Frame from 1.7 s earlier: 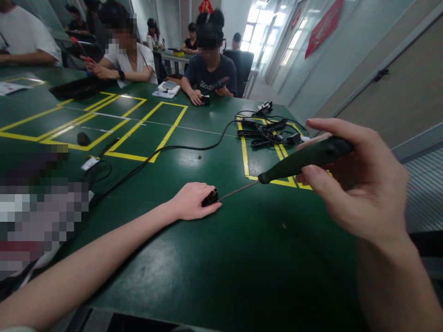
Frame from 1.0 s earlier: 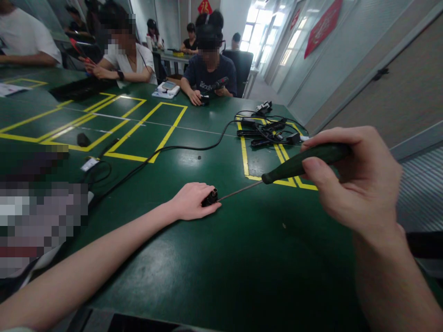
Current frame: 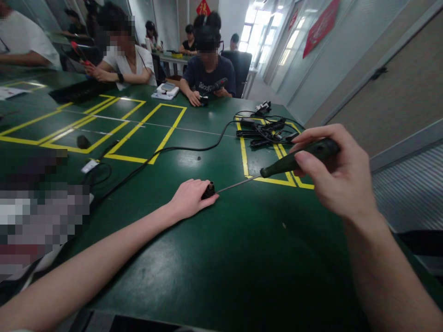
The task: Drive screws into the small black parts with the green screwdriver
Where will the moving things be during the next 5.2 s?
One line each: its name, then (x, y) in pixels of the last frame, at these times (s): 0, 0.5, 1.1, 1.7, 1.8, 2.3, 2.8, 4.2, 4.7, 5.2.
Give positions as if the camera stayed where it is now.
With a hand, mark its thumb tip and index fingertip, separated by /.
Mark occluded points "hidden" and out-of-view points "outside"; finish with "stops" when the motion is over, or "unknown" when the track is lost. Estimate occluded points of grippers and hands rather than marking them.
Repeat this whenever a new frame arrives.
left hand: (217, 196)/(206, 196) (218, 196)/(207, 196) (218, 196)/(207, 196) (217, 197)/(206, 196) (217, 197)/(207, 196) (215, 199)/(207, 196) (212, 196)/(199, 190) (213, 198)/(206, 196) stops
right hand: (290, 156)/(293, 146) (287, 161)/(294, 141) (288, 155)/(293, 147) (289, 163)/(296, 147) (288, 160)/(296, 147) (286, 157)/(292, 151) (299, 157)/(302, 152) (287, 163)/(292, 152) (291, 161)/(292, 155) (291, 161)/(290, 150)

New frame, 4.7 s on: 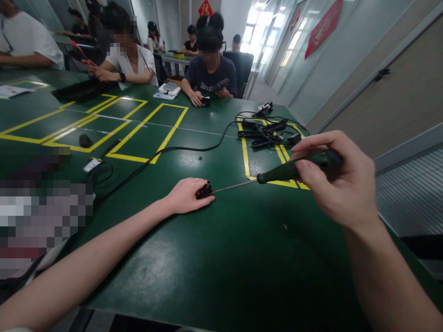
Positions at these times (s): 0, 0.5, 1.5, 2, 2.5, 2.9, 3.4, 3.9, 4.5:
green-handled screwdriver: (290, 170) (289, 165) (291, 167) (290, 169) (289, 167) (290, 167) (290, 168) (288, 168) (326, 165)
small black plastic part: (204, 191) (205, 191) (206, 191) (205, 191) (205, 191) (205, 191) (205, 191) (205, 190) (184, 167)
left hand: (214, 198)/(206, 196) (214, 198)/(205, 196) (213, 197)/(205, 196) (213, 197)/(204, 196) (213, 197)/(205, 196) (213, 197)/(204, 196) (212, 197)/(204, 196) (213, 197)/(204, 196) (194, 172)/(183, 177)
right hand: (294, 162)/(295, 156) (293, 162)/(293, 151) (297, 154)/(292, 154) (292, 158)/(294, 154) (291, 158)/(293, 153) (292, 156)/(293, 153) (293, 161)/(292, 154) (282, 166)/(291, 155) (311, 143)/(309, 163)

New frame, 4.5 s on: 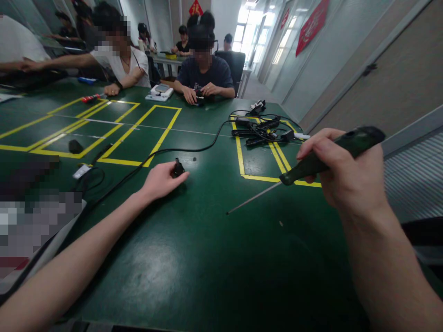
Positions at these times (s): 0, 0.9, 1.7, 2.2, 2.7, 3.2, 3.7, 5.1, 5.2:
green-handled screwdriver: (315, 161) (307, 166) (305, 169) (313, 169) (308, 172) (307, 168) (303, 166) (298, 173) (300, 174)
small black plastic part: (178, 169) (108, 148) (110, 145) (211, 189) (210, 196) (215, 197) stops
left hand: (189, 173)/(177, 179) (118, 158)/(87, 141) (123, 148)/(110, 136) (221, 198)/(218, 185) (211, 208)/(224, 197) (222, 210)/(218, 199) (226, 210)/(218, 200) stops
right hand: (299, 139)/(299, 159) (291, 148)/(294, 163) (287, 147)/(293, 164) (295, 151)/(294, 163) (295, 153)/(294, 165) (295, 150)/(293, 161) (286, 157)/(289, 161) (308, 153)/(303, 154) (307, 162)/(302, 152)

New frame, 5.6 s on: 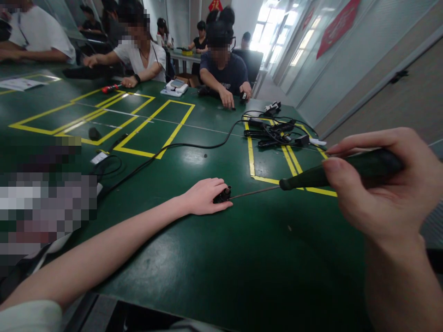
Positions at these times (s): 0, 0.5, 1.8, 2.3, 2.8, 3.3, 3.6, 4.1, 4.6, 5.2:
green-handled screwdriver: (320, 176) (320, 179) (321, 181) (317, 172) (319, 172) (319, 174) (319, 173) (312, 166) (311, 164) (309, 162)
left hand: (232, 205)/(223, 198) (232, 205)/(222, 198) (233, 203)/(222, 198) (232, 203)/(221, 199) (232, 203)/(221, 199) (231, 203)/(221, 198) (231, 203)/(221, 198) (226, 196)/(218, 194) stops
right hand: (324, 155)/(332, 159) (308, 176)/(328, 149) (332, 170)/(322, 164) (320, 164)/(325, 153) (328, 163)/(325, 157) (322, 165)/(323, 149) (325, 158)/(319, 154) (314, 156)/(314, 149) (312, 155)/(313, 148) (304, 158)/(318, 141)

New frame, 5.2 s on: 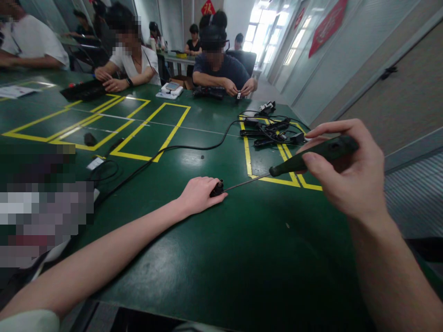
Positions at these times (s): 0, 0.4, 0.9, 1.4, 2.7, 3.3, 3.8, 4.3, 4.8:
green-handled screwdriver: (302, 160) (303, 160) (314, 162) (310, 161) (297, 159) stops
left hand: (226, 195)/(215, 192) (226, 195)/(216, 193) (216, 198)/(225, 193) (224, 194)/(215, 190) (219, 196)/(214, 192) stops
right hand: (296, 156)/(309, 139) (294, 154)/(308, 144) (310, 149)/(318, 145) (305, 148)/(315, 146) (296, 149)/(304, 150) (302, 149)/(303, 152) (298, 152)/(306, 152) (301, 151)/(305, 149) (302, 157)/(305, 150)

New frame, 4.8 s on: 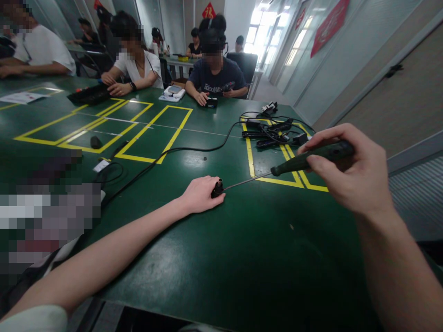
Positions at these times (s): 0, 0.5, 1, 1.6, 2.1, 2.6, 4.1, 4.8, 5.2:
green-handled screwdriver: (302, 161) (300, 163) (297, 159) (296, 156) (295, 154) (293, 152) (292, 152) (295, 157) (296, 157)
right hand: (306, 158)/(309, 150) (297, 153)/(305, 154) (293, 155)/(304, 143) (291, 161)/(306, 132) (296, 154)/(308, 113) (294, 153)/(307, 120) (296, 154)/(311, 111) (303, 154)/(311, 109) (297, 153)/(299, 120)

